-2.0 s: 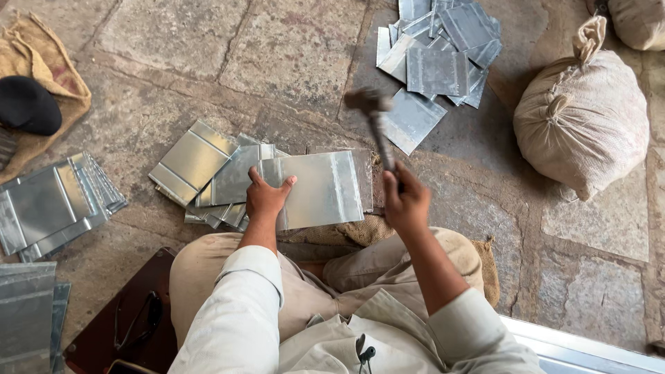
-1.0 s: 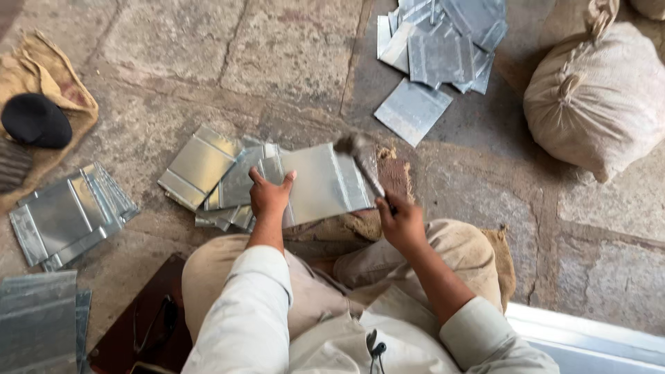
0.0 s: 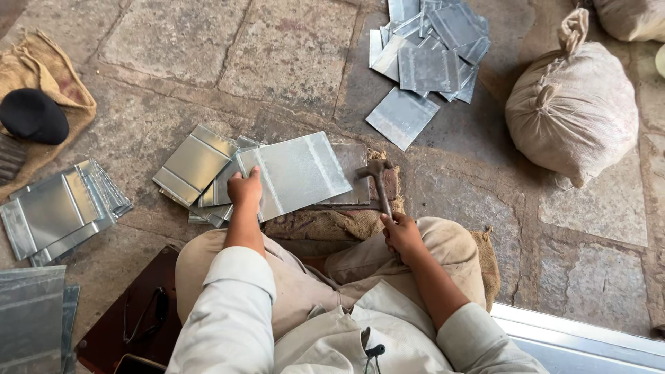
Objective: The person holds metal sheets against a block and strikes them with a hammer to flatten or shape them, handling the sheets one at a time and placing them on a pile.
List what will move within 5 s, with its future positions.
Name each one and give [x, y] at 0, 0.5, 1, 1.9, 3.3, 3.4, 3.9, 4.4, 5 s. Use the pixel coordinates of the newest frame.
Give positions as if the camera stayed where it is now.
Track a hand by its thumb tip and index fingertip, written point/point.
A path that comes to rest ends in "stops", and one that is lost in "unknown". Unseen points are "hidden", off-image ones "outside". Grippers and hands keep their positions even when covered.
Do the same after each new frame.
hammer: [380, 190] [398, 179] [357, 210] [396, 187] [360, 165] [364, 156] [375, 168] [365, 190] [355, 184]
galvanized metal sheet with flattened ribs: [294, 176] [293, 177] [290, 176] [316, 154] [299, 185] [299, 181] [296, 178] [299, 175] [303, 174]
left hand: [258, 168]/[253, 176] [259, 172]/[242, 178] [261, 179]/[240, 182] [275, 161]/[274, 164] [272, 180]/[249, 177] [272, 179]/[250, 178] stops
right hand: [383, 215]/[384, 225] [398, 214]/[400, 211] [372, 233]/[376, 223] [397, 215]/[399, 211] [373, 192]/[375, 186] [376, 191]/[381, 181] [379, 201]/[387, 186] [378, 219]/[383, 209] [363, 212]/[365, 213]

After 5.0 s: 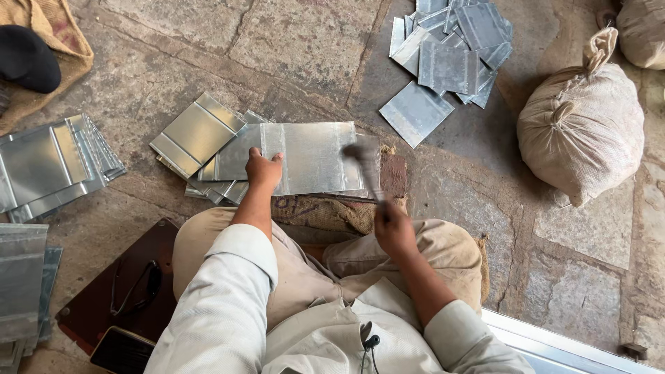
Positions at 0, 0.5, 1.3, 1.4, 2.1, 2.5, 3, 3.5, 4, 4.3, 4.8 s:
hammer: [370, 177] [442, 143] [491, 135] [490, 158] [404, 170] [440, 182] [432, 182] [440, 154] [409, 163] [396, 191] [402, 198]
galvanized metal sheet with flattened ribs: [311, 158] [315, 161] [351, 166] [352, 165] [354, 159] [316, 126] [320, 163] [320, 164] [319, 162] [316, 148] [513, 61]
left hand: [280, 155]/[257, 153] [284, 156]/[267, 148] [308, 164]/[302, 165] [310, 162]/[305, 166] [320, 152]/[315, 158] [354, 131]/[351, 132] [341, 162]/[331, 145] [292, 168]/[268, 144] [289, 164]/[268, 153] [278, 137]/[280, 142] [404, 165]/[392, 154]
right hand: [375, 207]/[377, 208] [419, 184]/[418, 192] [452, 187]/[459, 177] [443, 195]/[442, 200] [401, 207]/[403, 199] [415, 203]/[419, 203] [415, 208]/[414, 206] [422, 192]/[432, 182] [399, 195]/[399, 194] [392, 216]/[391, 221] [392, 219]/[393, 222]

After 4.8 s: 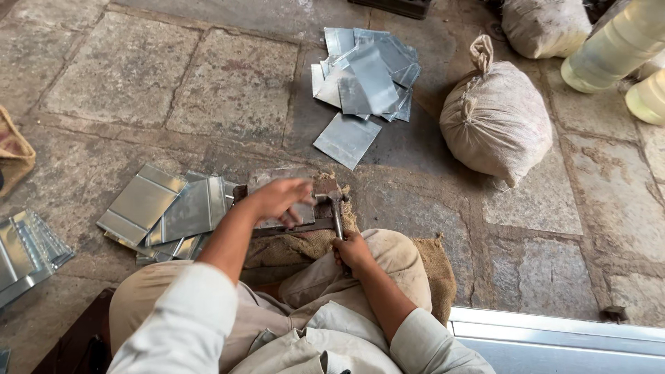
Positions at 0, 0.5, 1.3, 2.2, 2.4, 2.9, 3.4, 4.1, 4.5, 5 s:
hammer: [337, 217] [342, 207] [351, 209] [351, 209] [350, 212] [343, 206] [328, 205] [315, 242] [308, 262] [324, 224]
galvanized metal sheet with flattened ribs: [372, 78] [399, 63] stops
shiny metal sheet with two raised ribs: [141, 205] [141, 205] [145, 192] [143, 193] [140, 188] [166, 206] [252, 216] [298, 205] [283, 208] [238, 199]
left hand: [308, 186]/[306, 179] [79, 239]/[86, 241] [136, 201]/[144, 214] [148, 214]/[149, 213] [139, 203]/[138, 202] [128, 230]/[133, 222] [194, 224]/[206, 214] [256, 217]/[257, 220] [242, 207]/[241, 212] [199, 206]/[200, 218]
right hand: [333, 240]/[335, 242] [337, 234]/[340, 234] [350, 224]/[351, 224] [345, 229]/[347, 227] [339, 235]/[349, 215] [351, 241]/[341, 221] [316, 230]/[334, 193] [345, 213]/[337, 216] [328, 203]/[320, 209] [325, 219]/[332, 222]

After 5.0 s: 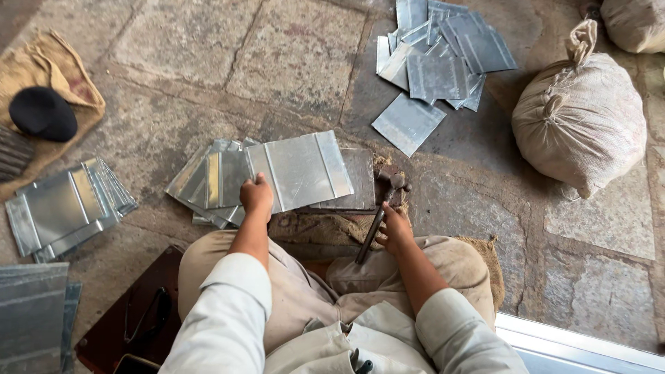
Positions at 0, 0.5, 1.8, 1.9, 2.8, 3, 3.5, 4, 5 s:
hammer: [381, 211] [396, 217] [439, 214] [381, 203] [368, 182] [468, 169] [366, 181] [352, 203] [532, 182]
left hand: [261, 172]/[259, 184] [286, 177]/[254, 181] [281, 169]/[253, 178] stops
right hand: [385, 206]/[389, 209] [393, 207]/[389, 215] [407, 218]/[402, 206] [366, 210]/[366, 219] [373, 202]/[373, 218] [453, 195]/[431, 199] [378, 202]/[377, 218] [358, 211]/[364, 221] [468, 200]/[451, 198]

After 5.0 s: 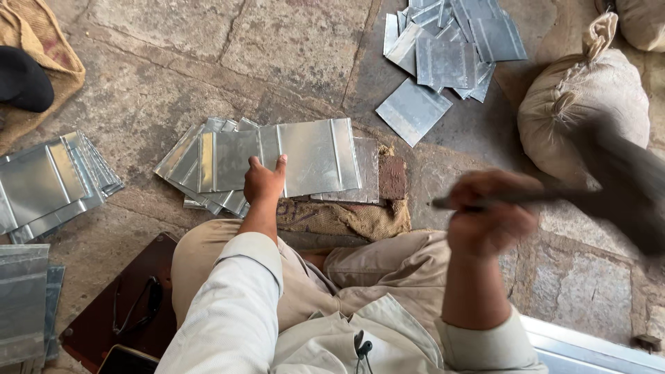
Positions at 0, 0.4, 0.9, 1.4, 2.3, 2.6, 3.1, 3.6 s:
hammer: [566, 194] [361, 185] [436, 221] [584, 227] [379, 181] [444, 132] [361, 170] [391, 184]
right hand: [493, 207]/[473, 203] [370, 202]/[373, 212] [417, 220]/[407, 208] [504, 230]/[479, 207] [375, 202]/[376, 211] [427, 175]/[418, 185] [374, 190]/[377, 208] [384, 204]/[386, 213]

